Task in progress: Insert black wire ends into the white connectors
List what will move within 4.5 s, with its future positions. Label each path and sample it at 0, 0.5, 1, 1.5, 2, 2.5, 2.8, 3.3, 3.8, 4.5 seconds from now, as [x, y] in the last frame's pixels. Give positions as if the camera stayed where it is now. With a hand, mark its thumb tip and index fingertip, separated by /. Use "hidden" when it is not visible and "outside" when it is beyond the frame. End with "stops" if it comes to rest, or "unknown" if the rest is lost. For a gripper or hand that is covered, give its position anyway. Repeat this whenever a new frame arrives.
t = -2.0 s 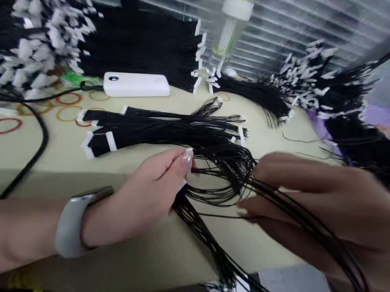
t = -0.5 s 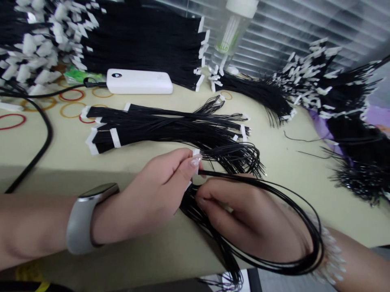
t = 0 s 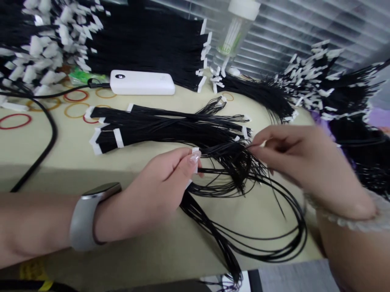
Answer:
black wire harness with white connectors: [210, 191] [212, 193] [211, 192] [209, 191] [209, 191] [209, 191] [210, 192] [215, 205] [219, 204] [198, 188]
left hand: [200, 157]/[195, 176] [199, 158]/[193, 180] [193, 155]/[194, 176] [193, 153]/[193, 175] [194, 153]/[194, 175] [197, 153]/[194, 175] [198, 155]/[193, 178] [205, 175]/[191, 195] [208, 169]/[193, 192] [202, 152]/[193, 174]
right hand: [252, 153]/[252, 156] [294, 123]/[299, 100] [255, 154]/[251, 161] [255, 154]/[251, 164] [248, 157]/[246, 165] [244, 164]/[248, 176] [239, 168]/[241, 177] [221, 187]/[228, 196] [229, 180]/[231, 182] [209, 205]/[217, 223]

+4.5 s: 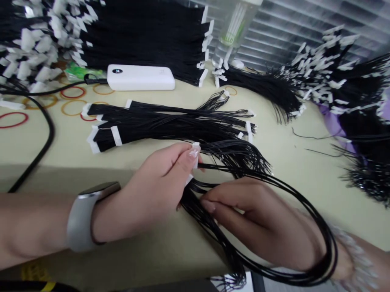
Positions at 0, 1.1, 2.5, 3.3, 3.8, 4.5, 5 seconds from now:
black wire harness with white connectors: [198, 188] [215, 193] [216, 198] [217, 196] [203, 191] [215, 195] [217, 194]
left hand: [202, 150]/[192, 173] [204, 152]/[195, 178] [203, 157]/[192, 185] [203, 150]/[190, 179] [203, 149]/[192, 175] [205, 152]/[193, 179] [204, 152]/[192, 179]
right hand: [210, 206]/[219, 225] [381, 81]/[381, 37] [234, 176]/[229, 175] [250, 189]/[289, 187] [208, 204]/[222, 223] [264, 147]/[258, 150] [281, 130]/[274, 125]

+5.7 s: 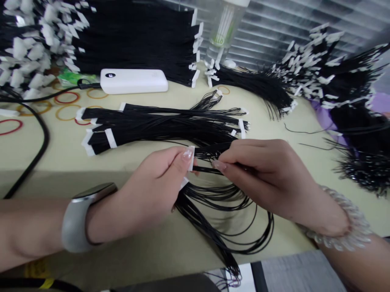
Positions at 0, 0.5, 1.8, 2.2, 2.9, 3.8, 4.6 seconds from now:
black wire harness with white connectors: [209, 192] [210, 194] [209, 201] [211, 204] [213, 192] [194, 186] [209, 190]
left hand: [195, 151]/[184, 179] [196, 155]/[184, 181] [201, 166]/[187, 188] [201, 168]/[186, 191] [200, 150]/[185, 178] [195, 146]/[187, 172] [197, 151]/[184, 178]
right hand: [224, 167]/[223, 175] [222, 162]/[233, 177] [219, 175]/[215, 182] [233, 176]/[220, 184] [233, 175]/[261, 166] [205, 203]/[222, 219] unknown

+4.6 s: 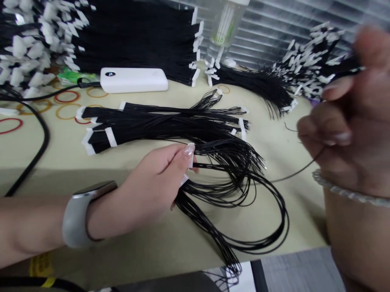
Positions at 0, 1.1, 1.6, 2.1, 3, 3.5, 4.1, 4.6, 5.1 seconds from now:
black wire harness with white connectors: [209, 188] [205, 190] [205, 190] [203, 191] [204, 206] [208, 206] [192, 185] [193, 191] [196, 182]
left hand: [197, 149]/[184, 176] [194, 148]/[184, 177] [194, 147]/[182, 176] [193, 142]/[184, 173] [196, 149]/[187, 181] [201, 150]/[189, 177] [191, 143]/[182, 170] [196, 154]/[184, 175] [194, 167]/[187, 174]

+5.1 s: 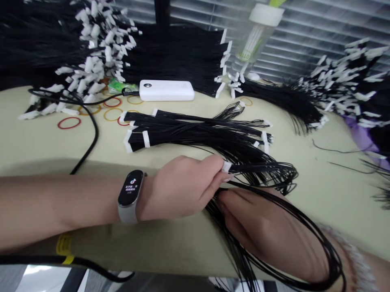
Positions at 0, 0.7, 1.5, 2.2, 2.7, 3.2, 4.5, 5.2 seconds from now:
black wire harness with white connectors: [221, 188] [216, 192] [220, 192] [218, 193] [235, 197] [238, 201] [234, 204] [232, 194]
left hand: [222, 174]/[212, 180] [221, 162]/[209, 179] [224, 158]/[211, 177] [226, 161]/[213, 179] [223, 161]/[210, 180] [222, 162]/[210, 181] [226, 170]/[212, 186] [223, 153]/[212, 174]
right hand: [229, 208]/[223, 214] [225, 206]/[224, 212] [232, 205]/[240, 217] [225, 206]/[235, 213] outside [249, 176]/[251, 180] [239, 178]/[238, 187] [249, 181]/[260, 170]

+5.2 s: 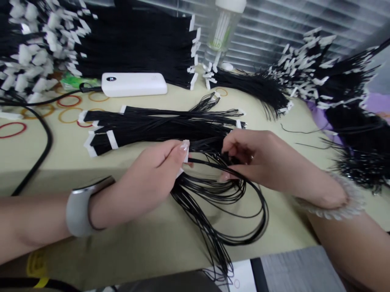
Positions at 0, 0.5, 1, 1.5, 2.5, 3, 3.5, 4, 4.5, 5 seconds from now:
black wire harness with white connectors: [206, 185] [203, 181] [192, 180] [192, 179] [191, 180] [208, 185] [207, 188] [206, 189] [205, 188] [205, 197]
right hand: [223, 170]/[232, 157] [215, 208]/[243, 219] [197, 191]/[212, 214] [194, 191]/[208, 211] [198, 195]/[208, 208] [295, 92]/[284, 84] [234, 154]/[235, 157] [232, 159]/[236, 166] [237, 159]/[229, 160] [215, 175]/[213, 173]

